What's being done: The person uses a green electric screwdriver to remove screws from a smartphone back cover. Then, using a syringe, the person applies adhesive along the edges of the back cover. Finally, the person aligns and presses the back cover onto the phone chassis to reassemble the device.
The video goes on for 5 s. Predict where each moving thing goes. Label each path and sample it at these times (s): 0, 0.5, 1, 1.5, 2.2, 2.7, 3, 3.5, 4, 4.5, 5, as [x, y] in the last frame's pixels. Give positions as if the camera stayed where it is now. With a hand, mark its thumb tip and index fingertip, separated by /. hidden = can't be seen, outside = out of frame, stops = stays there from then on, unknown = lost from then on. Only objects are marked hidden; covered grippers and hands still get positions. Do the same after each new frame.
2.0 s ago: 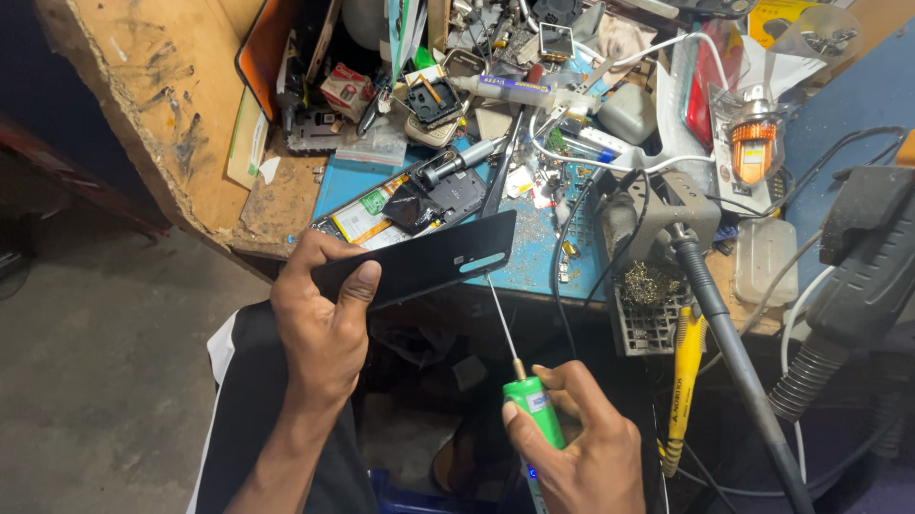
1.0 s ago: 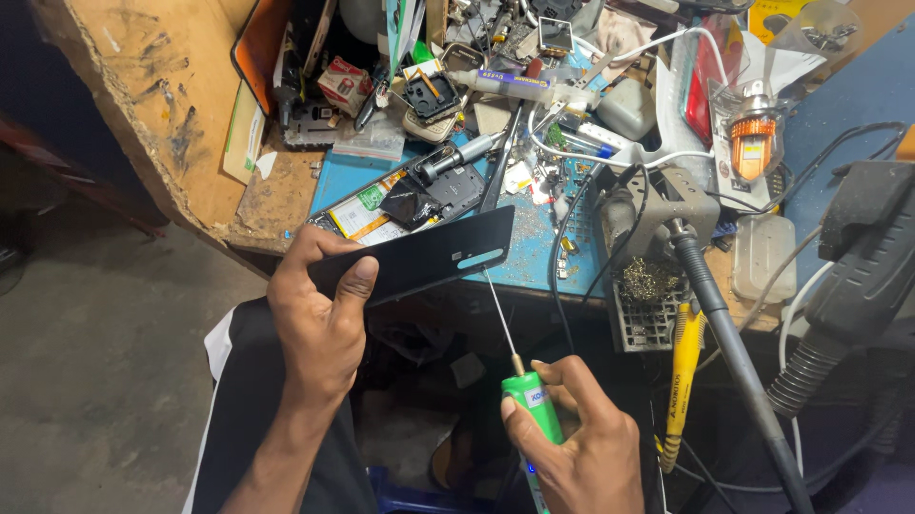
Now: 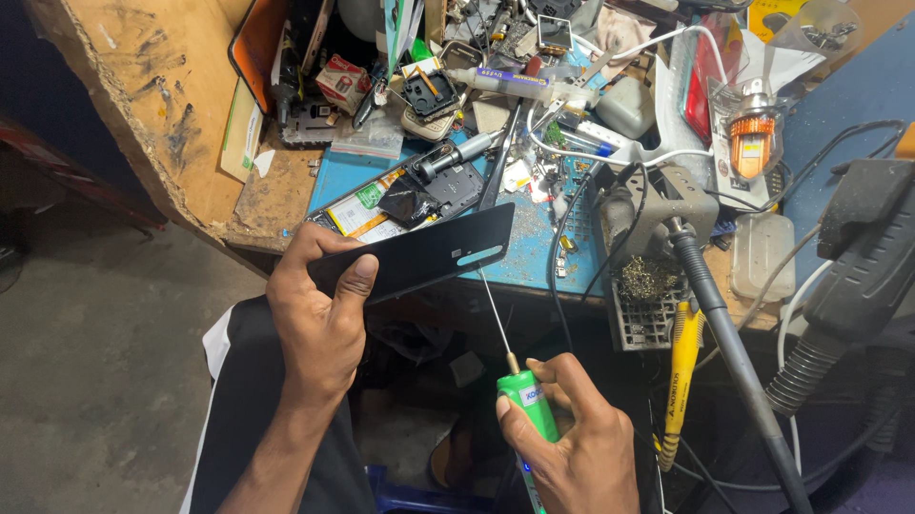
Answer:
black smartphone back cover: [412, 256] [411, 255] [412, 254] [410, 253] [409, 254] [408, 253] [405, 255] [411, 272] [420, 250] [432, 241] [415, 251]
green electric screwdriver: [530, 423] [529, 422] [529, 421] [531, 419] [530, 419] [528, 417] [535, 423] [575, 360] [551, 288] [544, 291] [533, 295]
left hand: [383, 252]/[360, 253] [381, 252]/[358, 252] [382, 252]/[360, 252] [380, 251]/[358, 253] [379, 252]/[356, 253] [378, 252]/[357, 254] [376, 250]/[351, 253] [363, 262]/[338, 244] [363, 228]/[300, 192] [488, 279]/[495, 260] [484, 270]/[481, 265]
right hand: [500, 393]/[526, 374] [502, 396]/[526, 375] [503, 395]/[528, 376] [504, 394]/[530, 374] [500, 391]/[528, 375] [502, 391]/[527, 375] [512, 398]/[528, 372] [526, 336]/[559, 299] [513, 255]/[550, 222] [513, 261]/[547, 224] [496, 273]/[533, 232]

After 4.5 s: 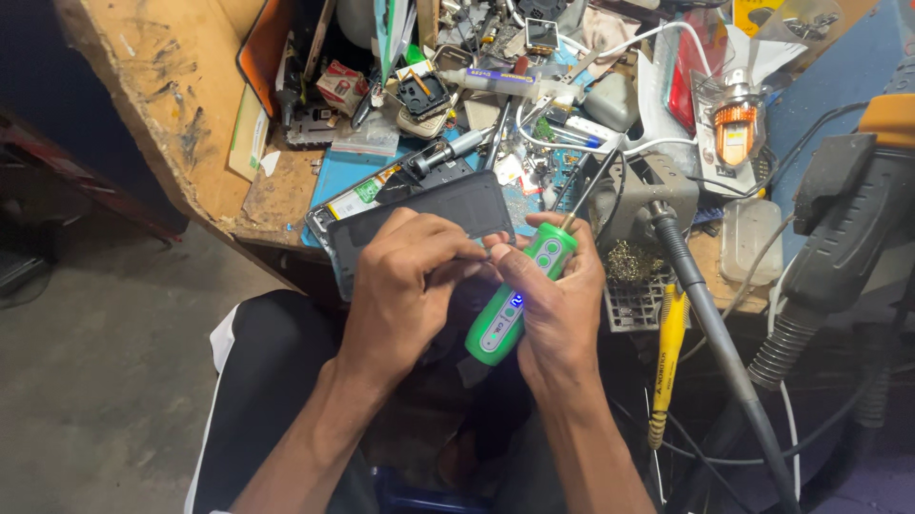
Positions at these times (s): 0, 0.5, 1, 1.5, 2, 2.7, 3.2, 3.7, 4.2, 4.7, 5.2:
black smartphone back cover: [420, 233] [405, 243] [406, 248] [415, 242] [414, 244] [416, 247] [425, 257] [406, 292] [404, 271] stops
green electric screwdriver: [529, 278] [519, 282] [518, 283] [526, 283] [524, 283] [526, 283] [530, 286] [546, 291] [487, 333] [470, 350] [471, 354]
left hand: [474, 267]/[479, 248] [471, 259]/[467, 254] [463, 252]/[467, 250] [440, 237]/[420, 218] [430, 257]/[422, 257] [462, 288]/[437, 296] [458, 287]/[437, 236] [412, 227]/[399, 220] [398, 221]/[385, 198] [399, 224]/[399, 214] [394, 222]/[398, 215]
right hand: [498, 250]/[531, 216] [482, 262]/[517, 222] [481, 261]/[519, 223] [495, 256]/[528, 224] [496, 259]/[529, 225] [497, 258]/[528, 226] [498, 264]/[529, 228] [504, 251]/[547, 229] [480, 294]/[460, 262] [446, 325]/[468, 295] [444, 330]/[463, 315]

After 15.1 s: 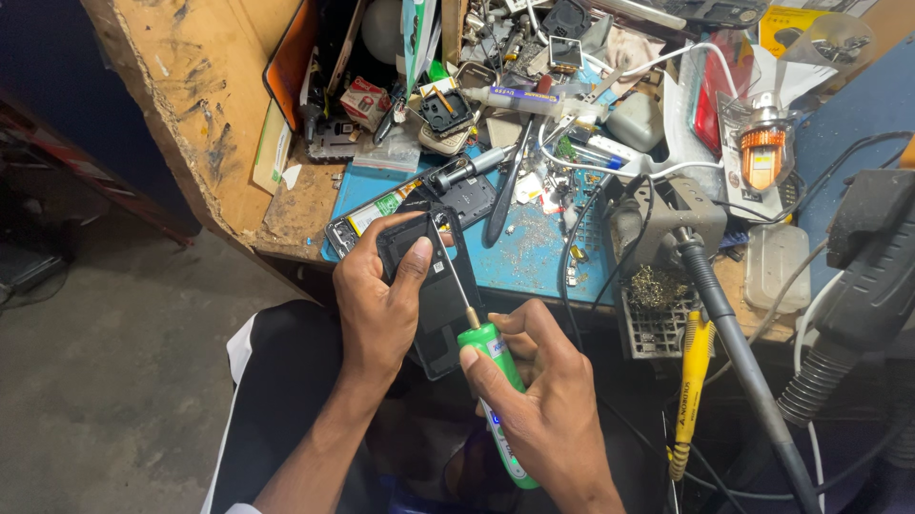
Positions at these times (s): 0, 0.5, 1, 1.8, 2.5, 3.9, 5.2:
black smartphone back cover: [436, 293] [437, 294] [438, 293] [436, 294] [435, 295] [451, 370] [457, 418]
green electric screwdriver: [495, 383] [496, 382] [495, 383] [506, 378] [490, 385] [521, 376] [521, 396]
left hand: [431, 238]/[428, 221] [431, 240]/[428, 221] [431, 241]/[428, 224] [433, 240]/[432, 220] [431, 240]/[431, 221] [444, 271]/[453, 265] [364, 225]/[376, 249]
right hand: [467, 350]/[491, 344] [468, 348]/[492, 340] [469, 350]/[490, 342] [478, 344]/[500, 329] [463, 349]/[490, 343] [489, 369]/[489, 328] [496, 405]/[472, 361]

